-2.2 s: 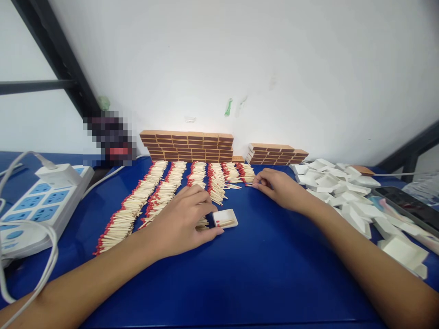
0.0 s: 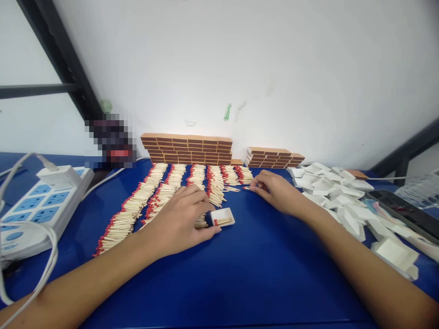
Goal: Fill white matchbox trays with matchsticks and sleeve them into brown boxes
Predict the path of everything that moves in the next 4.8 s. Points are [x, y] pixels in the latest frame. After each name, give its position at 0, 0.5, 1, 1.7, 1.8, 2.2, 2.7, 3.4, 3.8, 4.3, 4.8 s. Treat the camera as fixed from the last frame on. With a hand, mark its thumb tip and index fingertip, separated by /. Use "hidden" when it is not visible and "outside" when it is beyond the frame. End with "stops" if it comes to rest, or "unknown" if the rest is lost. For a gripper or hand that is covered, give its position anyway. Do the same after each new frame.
red-tipped matchstick: [248, 188] [223, 207] hidden hidden hidden hidden hidden hidden hidden hidden hidden
red-tipped matchstick: hidden hidden hidden [248, 187] [248, 188] [249, 190] [246, 190] [226, 222] [225, 221] hidden hidden
right hand: [253, 187]/[253, 191] [230, 207]/[228, 209] [247, 184]/[247, 188] [252, 186]/[250, 188] [253, 186]/[252, 189] [252, 187]/[253, 191] [251, 189]/[252, 194] [235, 203]/[238, 206] [230, 211]/[235, 213] [252, 186]/[250, 185] [254, 187]/[254, 190]

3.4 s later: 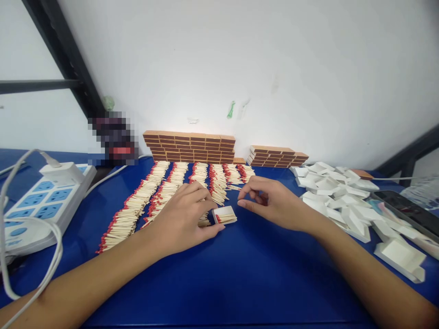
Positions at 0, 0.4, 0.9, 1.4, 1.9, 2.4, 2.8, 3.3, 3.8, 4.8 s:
red-tipped matchstick: hidden hidden hidden [251, 185] [252, 188] [252, 189] [240, 194] hidden hidden hidden
right hand: [238, 202]/[241, 204] [233, 210]/[237, 211] [255, 184]/[253, 184] [256, 185]/[257, 188] [257, 188]/[258, 191] [256, 187]/[257, 191] [246, 192]/[248, 197] [238, 195]/[240, 200] [252, 187]/[254, 192] [255, 184]/[254, 187]

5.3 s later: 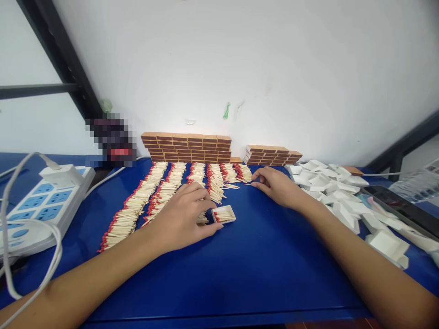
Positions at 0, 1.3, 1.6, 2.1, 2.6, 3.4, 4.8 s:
red-tipped matchstick: hidden [243, 180] [226, 205] hidden hidden hidden hidden
red-tipped matchstick: hidden [240, 191] [240, 191] [240, 191] [243, 189] [245, 189] [225, 212]
right hand: [253, 183]/[254, 183] [248, 180]/[250, 183] [231, 202]/[234, 207] [243, 186]/[245, 190] [247, 189]/[254, 194] [242, 183]/[248, 186] [230, 211]/[234, 214]

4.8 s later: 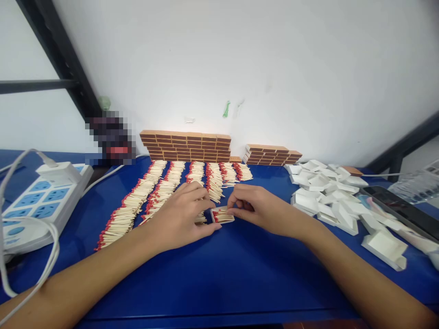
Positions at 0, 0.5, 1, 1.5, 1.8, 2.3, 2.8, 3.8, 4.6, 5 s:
red-tipped matchstick: hidden hidden hidden hidden hidden [234, 185] [242, 189] [247, 203] [240, 197] hidden
right hand: [228, 211]/[233, 214] [221, 219]/[222, 220] [225, 214]/[226, 217] [227, 215]/[228, 216] [226, 211]/[231, 215] [240, 186]/[241, 188] [244, 187]/[247, 192] [245, 198]/[243, 198] [240, 195]/[245, 199] [234, 186]/[236, 187]

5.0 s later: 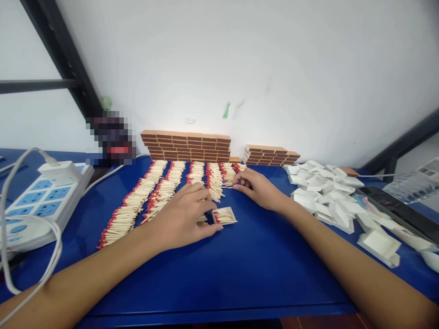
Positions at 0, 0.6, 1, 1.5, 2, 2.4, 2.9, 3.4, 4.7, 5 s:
red-tipped matchstick: [229, 187] [229, 187] [232, 186] [228, 195] [227, 198] hidden hidden hidden hidden hidden
right hand: [234, 185]/[235, 187] [234, 185]/[235, 186] [239, 184]/[240, 187] [235, 192]/[237, 196] [234, 194]/[235, 200] [228, 202]/[232, 207] [234, 187]/[237, 189] [234, 191]/[228, 192] [229, 219]/[232, 218] [226, 215]/[232, 216]

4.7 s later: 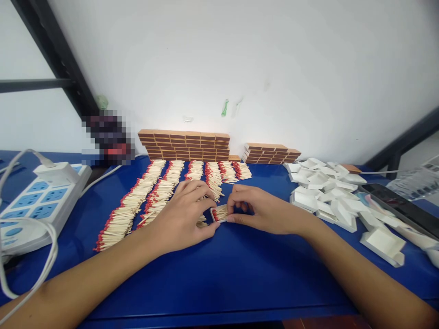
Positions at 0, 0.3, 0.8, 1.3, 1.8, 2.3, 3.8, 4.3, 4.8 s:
left hand: [218, 223]/[219, 213] [217, 222]/[219, 213] [217, 221]/[217, 214] [218, 223]/[217, 215] [222, 211]/[224, 198] [219, 208]/[219, 194] unknown
right hand: [228, 219]/[231, 218] [225, 215]/[231, 216] [221, 213]/[228, 218] [249, 179]/[246, 180] stops

